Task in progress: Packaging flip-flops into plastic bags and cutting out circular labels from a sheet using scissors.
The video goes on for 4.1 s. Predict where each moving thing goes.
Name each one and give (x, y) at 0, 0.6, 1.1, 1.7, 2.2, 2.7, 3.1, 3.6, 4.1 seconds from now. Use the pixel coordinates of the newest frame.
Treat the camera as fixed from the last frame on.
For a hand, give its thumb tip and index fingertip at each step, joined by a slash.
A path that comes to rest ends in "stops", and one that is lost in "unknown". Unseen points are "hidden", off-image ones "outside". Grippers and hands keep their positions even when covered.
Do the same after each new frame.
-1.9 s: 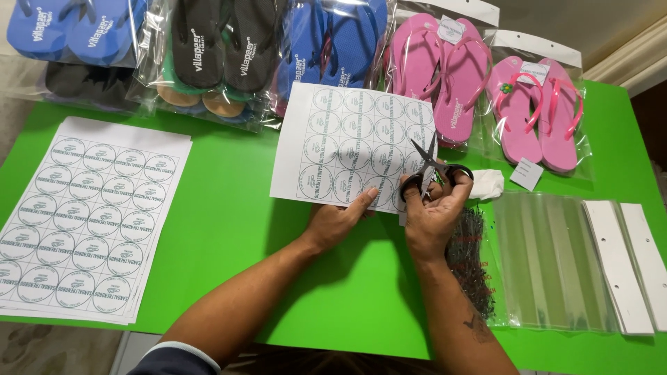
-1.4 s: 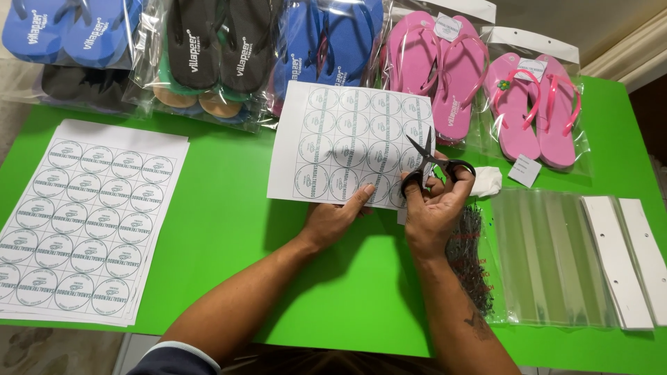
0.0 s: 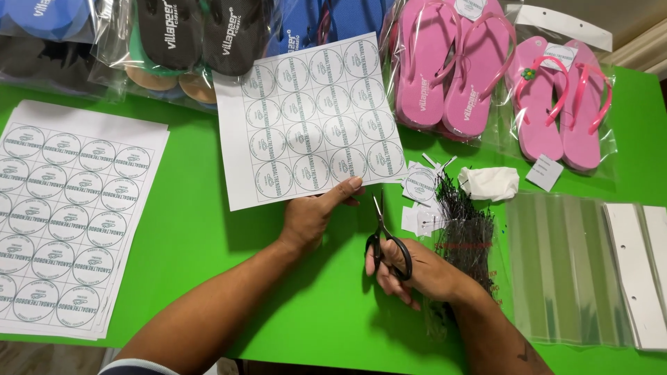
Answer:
sheet of circular labels: (308, 123) (318, 139) (319, 140) (319, 139) (317, 138) (315, 137) (316, 140) (321, 146) (320, 146)
left hand: (357, 183)/(361, 191) (366, 203)/(366, 207) (375, 201)/(372, 204) (370, 202)/(369, 198) (367, 204)/(366, 200) (365, 199)/(362, 198) (368, 201)/(363, 197) (369, 210)/(361, 200) (367, 209)/(364, 202)
right hand: (386, 243)/(369, 274) (377, 239)/(371, 272) (376, 240)/(373, 273) (376, 235)/(372, 273) (371, 238)/(372, 272) (366, 238)/(372, 274) (368, 238)/(371, 274) (377, 235)/(373, 272) (373, 233)/(372, 272)

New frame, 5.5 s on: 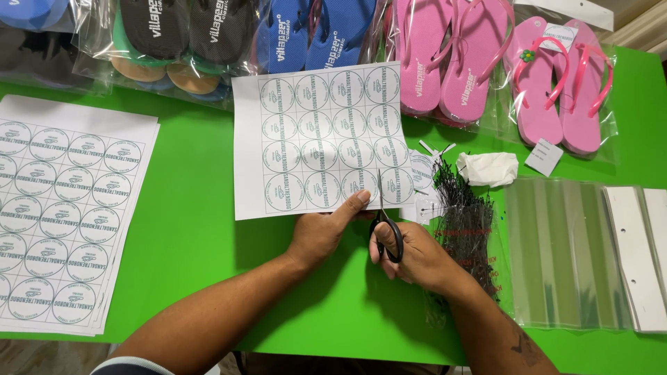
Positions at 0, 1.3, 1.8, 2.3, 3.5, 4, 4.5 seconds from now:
sheet of circular labels: (321, 141) (322, 139) (328, 142) (328, 143) (328, 143) (334, 147) (334, 147)
left hand: (370, 207)/(355, 204) (364, 206)/(359, 199) (374, 191)/(355, 200) (378, 192)/(356, 201) (371, 198)/(352, 195) (369, 208)/(349, 198) (371, 208)/(345, 191)

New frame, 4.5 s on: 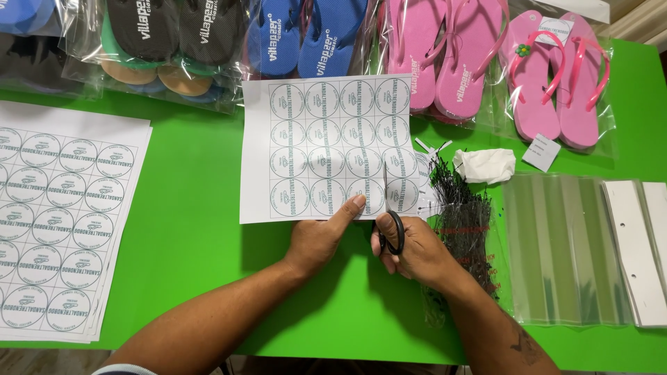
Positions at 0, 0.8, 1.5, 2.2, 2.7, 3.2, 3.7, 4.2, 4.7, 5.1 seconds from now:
sheet of circular labels: (327, 148) (326, 149) (329, 156) (329, 156) (328, 155) (327, 154) (333, 162) stops
left hand: (365, 208)/(340, 191) (363, 214)/(338, 193) (364, 214)/(343, 185) (362, 212)/(335, 175) (362, 212)/(337, 175) (360, 214)/(335, 176) (369, 217)/(342, 174) stops

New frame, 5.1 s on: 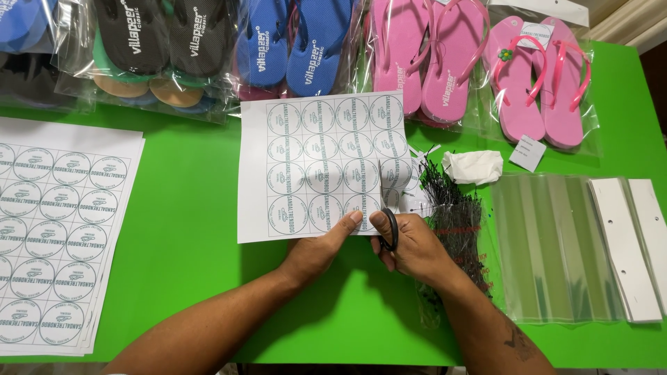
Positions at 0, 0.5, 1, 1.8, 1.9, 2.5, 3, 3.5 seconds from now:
sheet of circular labels: (323, 167) (330, 171) (329, 173) (330, 172) (330, 172) (329, 173) (336, 179) (335, 180)
left hand: (359, 218)/(337, 175) (366, 225)/(349, 184) (369, 225)/(350, 184) (369, 221)/(349, 179) (368, 221)/(349, 178) (369, 220)/(346, 178) (372, 226)/(360, 189) (372, 228)/(362, 194)
right hand: (373, 210)/(375, 254) (382, 203)/(387, 258) (381, 201)/(387, 257) (380, 205)/(378, 252) (380, 205)/(378, 251) (379, 206)/(378, 249) (389, 202)/(390, 247) (388, 202)/(390, 246)

